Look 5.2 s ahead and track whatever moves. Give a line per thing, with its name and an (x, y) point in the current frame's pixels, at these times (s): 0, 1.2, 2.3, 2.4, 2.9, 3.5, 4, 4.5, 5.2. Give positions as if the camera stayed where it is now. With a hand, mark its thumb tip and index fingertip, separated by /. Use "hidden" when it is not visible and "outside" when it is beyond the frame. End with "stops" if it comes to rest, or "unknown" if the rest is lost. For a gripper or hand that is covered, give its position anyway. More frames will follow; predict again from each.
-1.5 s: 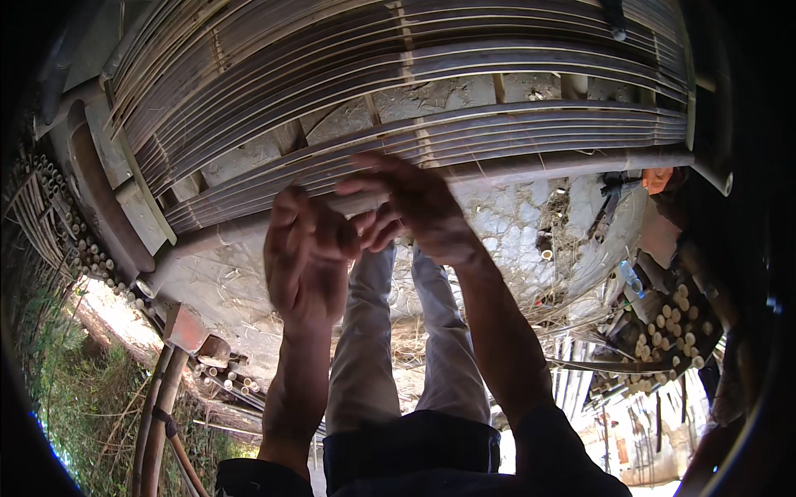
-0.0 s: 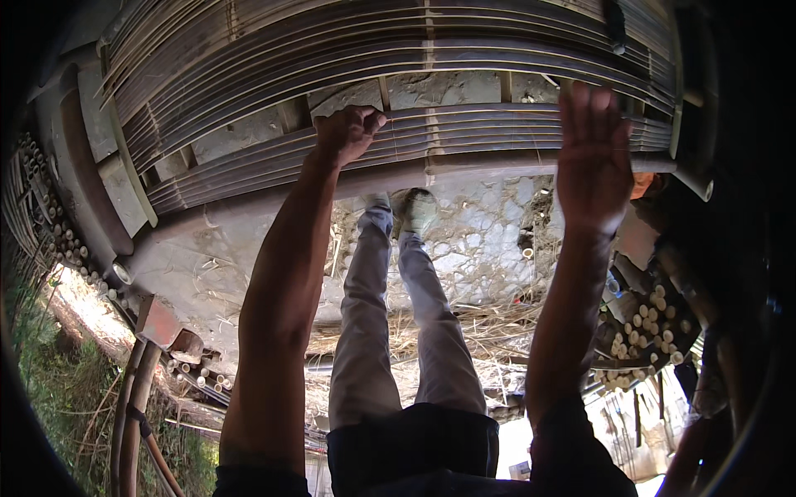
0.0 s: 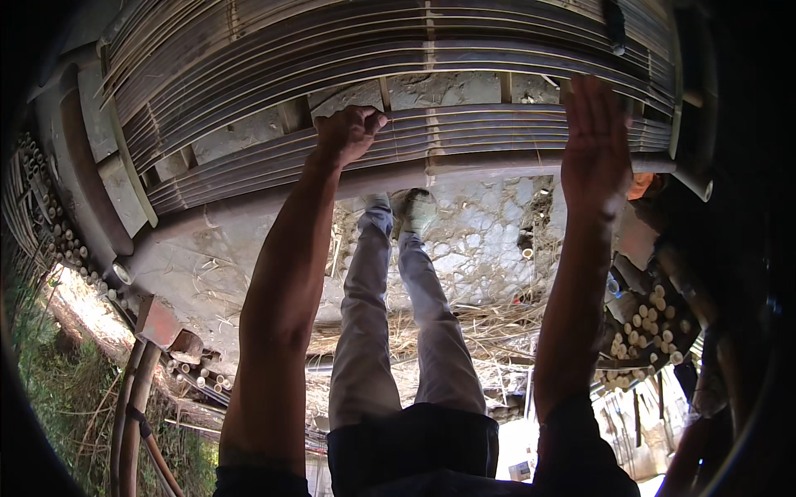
thin binding strand: hidden (524, 150) (579, 122) (588, 119) (509, 126) (483, 130) (482, 123) (556, 145) (554, 147)
left hand: (386, 118)/(376, 113) (496, 100)/(476, 100) (468, 94)/(456, 98) (478, 90)/(476, 93) (488, 117)/(460, 98) (475, 103)/(460, 97) (481, 106)/(471, 107) (498, 106)/(483, 104) (513, 101)/(512, 85)
right hand: (558, 127)/(531, 109) (550, 172)/(531, 159) (502, 95)/(498, 93) (534, 91)/(533, 82) (586, 225)/(593, 218) (570, 240)/(579, 223) (671, 107)/(652, 82) (600, 198)/(597, 205) (618, 178)/(587, 166)

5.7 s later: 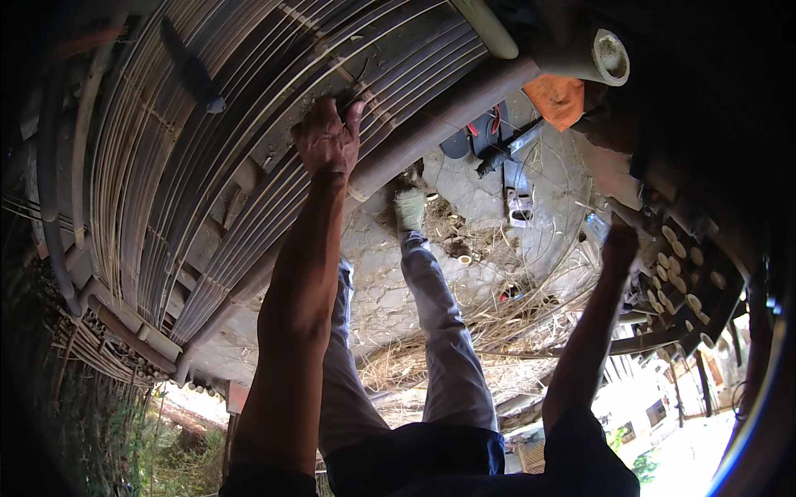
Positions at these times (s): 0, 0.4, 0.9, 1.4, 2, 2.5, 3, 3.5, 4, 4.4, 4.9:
thin binding strand: (379, 114) (373, 103) (374, 110) (362, 114) (396, 127) (386, 143) (362, 155) (389, 144) (379, 133) (367, 115) (366, 110)
long thin bamboo slat: (226, 176) (226, 176) (226, 176) (226, 176) (226, 176) (226, 176) (226, 176) (226, 176) (226, 176) (240, 179) (247, 189)
left hand: (359, 104)/(334, 107) (361, 103)/(341, 112) (367, 97)/(371, 100) (320, 103)/(326, 106) (339, 128)/(330, 120) (356, 95)/(356, 96) (352, 101)/(347, 102) (353, 96)/(349, 113) (348, 96)/(336, 92) (310, 105)/(292, 101) (307, 108)/(295, 105)
right hand: (624, 224)/(622, 230) (446, 59)/(459, 62) (352, 99)/(358, 98) (384, 98)/(376, 118) (606, 266)/(608, 277) (556, 260)/(552, 240) (381, 169)/(387, 200) (419, 180)/(418, 173) (531, 210)/(515, 220) (575, 305)/(574, 307) (607, 291)/(602, 276)

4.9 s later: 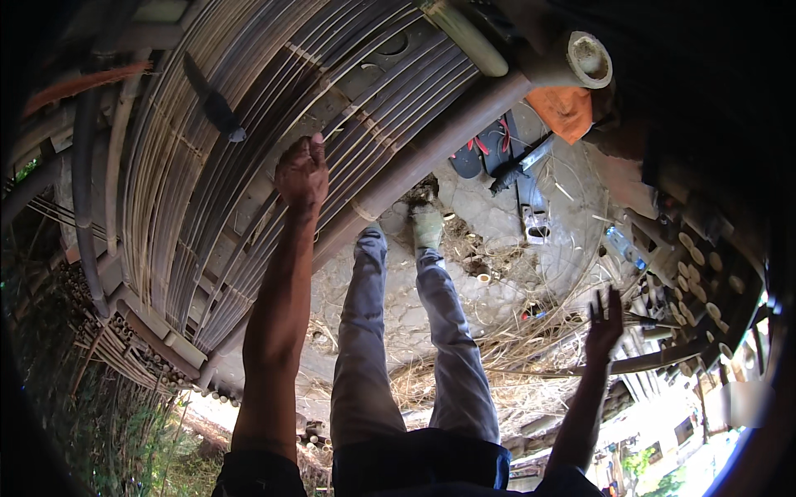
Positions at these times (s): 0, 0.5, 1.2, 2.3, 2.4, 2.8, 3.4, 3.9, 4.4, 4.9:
thin binding strand: (379, 134) (391, 137) (456, 113) (388, 130) (386, 129) (398, 133) (400, 132) (405, 134) (403, 132) (391, 133)
long thin bamboo slat: (271, 209) (272, 204) (272, 193) (271, 191) (271, 191) (267, 201) stops
left hand: (317, 135)/(308, 133) (339, 134)/(329, 145) (346, 138)/(337, 151) (356, 108)/(351, 115) (355, 109)/(354, 115) (366, 118)/(359, 108) (362, 112)/(358, 119) (365, 118)/(360, 121) (363, 122)/(361, 122) (355, 106)/(353, 105)
right hand: (621, 305)/(617, 289) (737, 281)/(741, 267) (382, 74)/(397, 77) (389, 74)/(391, 67) (380, 71)/(383, 62) (378, 103)/(380, 95) (376, 104)/(382, 109) (378, 103)/(383, 104) (376, 101)/(383, 100) (372, 90)/(375, 84)

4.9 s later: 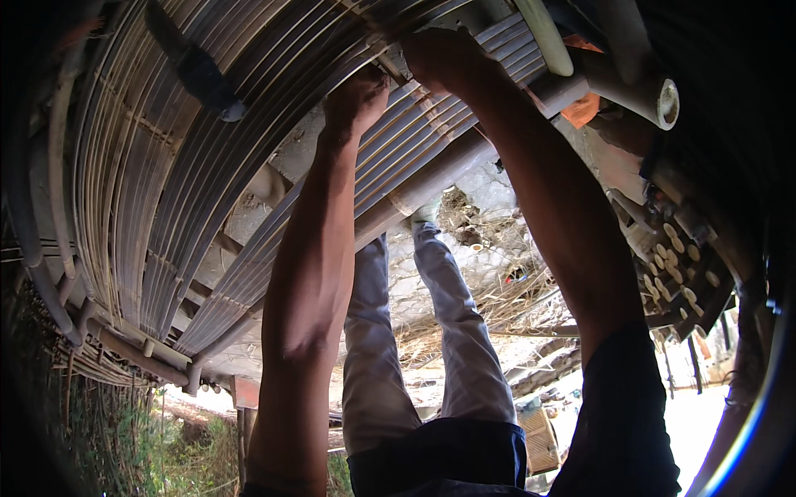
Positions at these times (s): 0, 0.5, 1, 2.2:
thin binding strand: (430, 112) (456, 115) (407, 98) (449, 111)
left hand: (387, 75)/(377, 71) (276, 160)/(301, 144) (393, 91)/(369, 77) (402, 93)/(392, 97)
right hand: (417, 60)/(418, 52) (551, 104)/(471, 62) (630, 321)/(631, 328) (620, 88)/(615, 61)

